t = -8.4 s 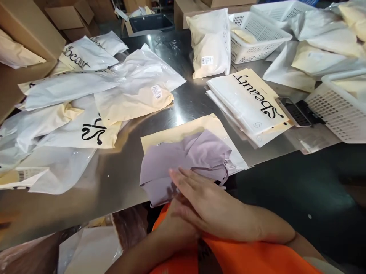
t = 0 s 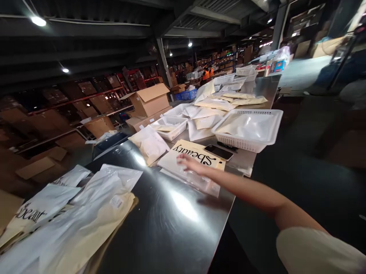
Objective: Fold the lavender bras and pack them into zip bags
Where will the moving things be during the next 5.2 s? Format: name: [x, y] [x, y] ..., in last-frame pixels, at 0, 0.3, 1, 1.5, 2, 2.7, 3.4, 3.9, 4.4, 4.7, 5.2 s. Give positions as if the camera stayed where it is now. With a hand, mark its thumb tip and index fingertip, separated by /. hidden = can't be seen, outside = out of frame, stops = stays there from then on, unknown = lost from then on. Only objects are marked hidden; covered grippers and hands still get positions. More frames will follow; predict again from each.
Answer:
crinkled zip bag with barcode label: [103, 222] [103, 222] [108, 217] [166, 248] [175, 260] [173, 261] [174, 262] [175, 261] [174, 264] [175, 237] outside
right hand: [178, 161]/[177, 157] [179, 230]/[176, 218] [178, 225]/[177, 216] [185, 195]/[184, 206] [192, 186]/[187, 202] [192, 186]/[187, 201] [193, 185]/[188, 201] [191, 185]/[187, 199] [189, 219]/[192, 222] [193, 205]/[194, 206] [194, 266]/outside

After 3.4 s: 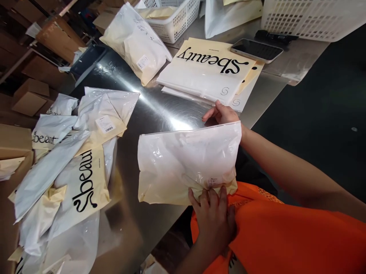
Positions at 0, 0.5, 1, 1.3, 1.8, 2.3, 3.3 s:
crinkled zip bag with barcode label: [189, 164] [189, 164] [188, 166] [188, 150] [168, 185] [158, 169] [185, 155]
left hand: [231, 204]/[224, 186] [231, 203]/[224, 186] [229, 206]/[223, 187] [195, 196]/[192, 180] [169, 192]/[158, 176] [202, 195]/[207, 210] [186, 192]/[184, 194]
right hand: [216, 98]/[205, 118] [215, 97]/[205, 117] [209, 135]/[210, 137] [214, 121]/[214, 123] [215, 170]/[222, 174] [208, 175]/[221, 188] [206, 160]/[217, 168]

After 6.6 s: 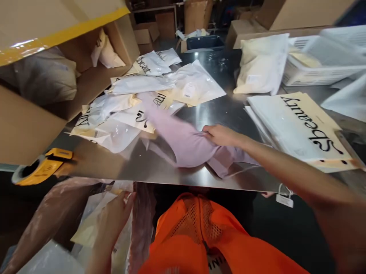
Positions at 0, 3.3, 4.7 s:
lavender bra with hang tag: [192, 145] [219, 159] [213, 161]
left hand: [132, 194]/[129, 196] [226, 140]/[224, 146] [206, 145]/[209, 146]
right hand: [200, 132]/[201, 129] [252, 123]/[253, 105] [214, 177]/[214, 171]

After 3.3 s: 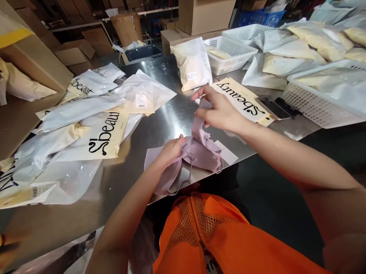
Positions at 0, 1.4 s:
left hand: [186, 135]/[188, 141] [173, 147]/[177, 146]
right hand: [196, 114]/[191, 99] [189, 173]/[188, 167]

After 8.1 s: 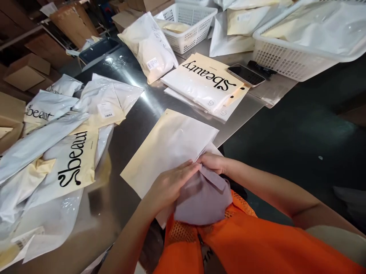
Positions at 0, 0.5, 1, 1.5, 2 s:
lavender bra with hang tag: hidden [188, 168] [171, 138] hidden hidden
smooth Sbeauty zip bag: [169, 156] [181, 138] [170, 138] [169, 138] [170, 144]
left hand: [177, 178]/[199, 165] [155, 174]/[156, 158] [162, 173]/[156, 156] [171, 182]/[171, 168] [163, 193]/[164, 205]

